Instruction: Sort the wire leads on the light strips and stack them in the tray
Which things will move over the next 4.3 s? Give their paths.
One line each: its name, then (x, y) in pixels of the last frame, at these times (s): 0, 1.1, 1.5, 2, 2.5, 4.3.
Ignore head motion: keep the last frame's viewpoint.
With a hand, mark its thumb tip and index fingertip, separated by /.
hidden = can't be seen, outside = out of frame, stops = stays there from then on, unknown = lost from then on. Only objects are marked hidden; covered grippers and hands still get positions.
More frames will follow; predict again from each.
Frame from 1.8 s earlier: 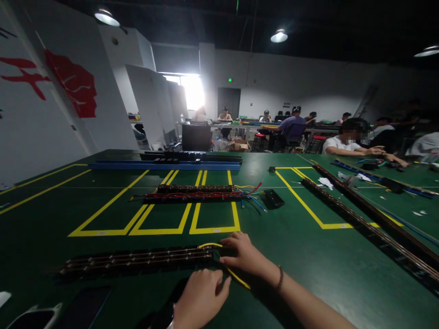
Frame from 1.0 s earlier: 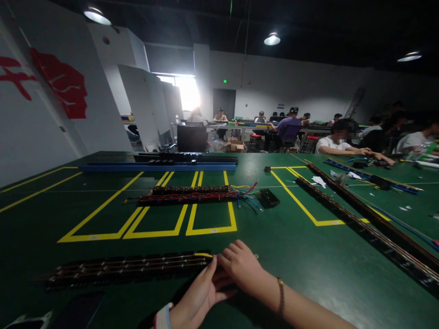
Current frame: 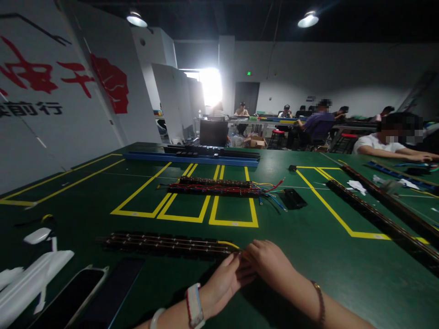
short black light strip with yellow leads: (168, 246) (168, 246) (168, 246) (170, 244) (194, 228) (210, 198)
left hand: (242, 254)/(246, 255) (234, 262)/(236, 275) (238, 268)/(235, 276) (222, 259)/(226, 259) (226, 260)/(227, 266) (228, 259)/(230, 263)
right hand: (250, 255)/(250, 257) (247, 241)/(242, 241) (248, 241)/(242, 241) (223, 263)/(220, 241) (240, 232)/(241, 223) unknown

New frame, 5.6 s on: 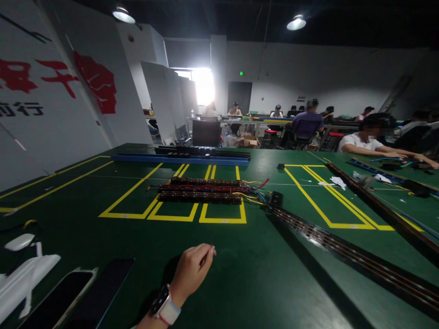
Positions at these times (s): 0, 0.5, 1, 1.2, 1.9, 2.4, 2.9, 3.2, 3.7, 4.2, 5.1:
long black light strip with red and blue leads: hidden hidden (262, 264) (220, 245) (152, 228) (154, 230) (158, 230) (158, 228) (157, 227) (157, 228) (152, 228)
left hand: (212, 252)/(216, 257) (209, 250)/(214, 254) (198, 250)/(206, 239) (194, 248)/(198, 235) (196, 245)/(198, 238) (224, 250)/(227, 262) (247, 238)/(253, 243) (242, 231)/(247, 234) (242, 231)/(247, 236) (243, 236)/(251, 245) (242, 237)/(248, 243)

